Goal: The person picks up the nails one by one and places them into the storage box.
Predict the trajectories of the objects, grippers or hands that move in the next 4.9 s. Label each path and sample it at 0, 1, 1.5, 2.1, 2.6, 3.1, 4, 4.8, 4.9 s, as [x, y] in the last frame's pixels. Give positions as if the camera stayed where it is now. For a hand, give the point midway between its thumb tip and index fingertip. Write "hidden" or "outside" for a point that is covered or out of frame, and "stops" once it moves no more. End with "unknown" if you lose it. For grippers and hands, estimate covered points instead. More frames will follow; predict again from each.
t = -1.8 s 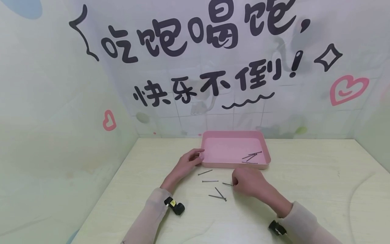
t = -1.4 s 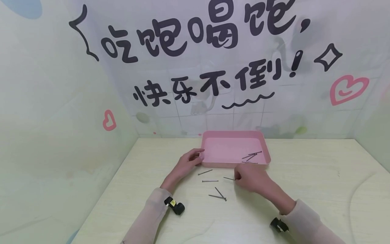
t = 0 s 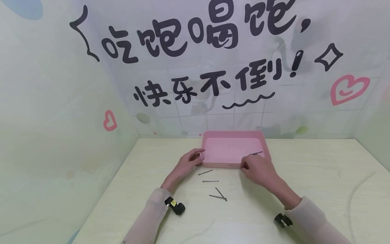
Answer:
thin dark metal nail: [236, 165] [240, 160] [240, 158] [240, 158] [240, 159] hidden hidden hidden hidden
right hand: [236, 168] [239, 163] stops

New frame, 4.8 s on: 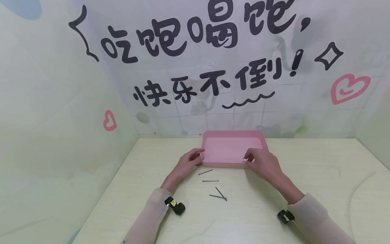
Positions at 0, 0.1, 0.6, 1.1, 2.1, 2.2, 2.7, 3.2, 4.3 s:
right hand: [240, 160] [240, 160] [240, 161] [240, 161] [240, 160] [240, 160] [240, 160] [232, 167] [221, 197]

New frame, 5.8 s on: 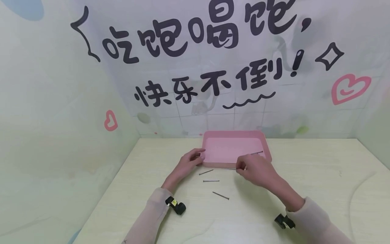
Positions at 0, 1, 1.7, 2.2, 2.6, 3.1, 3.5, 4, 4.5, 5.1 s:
thin dark metal nail: [232, 169] [239, 159] [246, 155] [249, 157] [250, 159] [244, 161] [240, 163] hidden hidden hidden
right hand: [232, 171] [240, 162] [247, 158] [249, 157] [249, 158] [243, 158] [243, 159] [236, 165] [218, 196] [221, 199]

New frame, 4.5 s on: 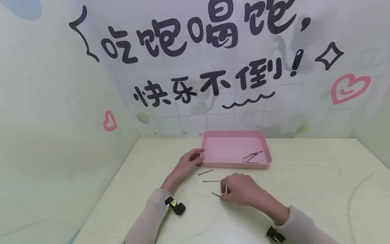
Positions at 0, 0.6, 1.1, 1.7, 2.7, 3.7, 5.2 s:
thin dark metal nail: [218, 195] [219, 196] [220, 198] [223, 193] [233, 173] [245, 160] [250, 158]
right hand: [218, 196] [221, 199] [226, 199] [227, 192] [234, 173] [245, 160] [246, 157]

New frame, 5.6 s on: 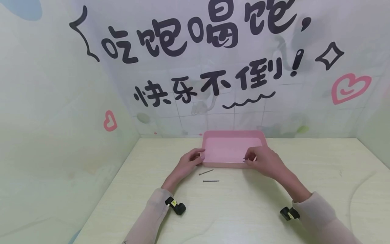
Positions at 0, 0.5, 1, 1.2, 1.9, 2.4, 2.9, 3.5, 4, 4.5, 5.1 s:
thin dark metal nail: [206, 172] [206, 172] [206, 172] [206, 172] [210, 181] [213, 184] [215, 186] [214, 186] [214, 179] [223, 166] [236, 157]
right hand: [240, 161] [217, 171] [202, 174] [202, 174] [209, 183] [214, 183] [218, 186] [215, 187] [217, 180] [225, 168] [238, 159]

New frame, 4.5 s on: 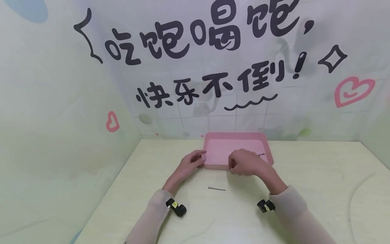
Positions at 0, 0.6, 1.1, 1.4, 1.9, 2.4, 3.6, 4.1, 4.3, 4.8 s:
thin dark metal nail: [224, 168] [238, 159] [240, 158] [239, 158] [240, 160] [241, 161] hidden hidden hidden hidden
right hand: [227, 170] [239, 161] [241, 160] [241, 161] [241, 160] [241, 160] [234, 161] [217, 189] [215, 195] [215, 195]

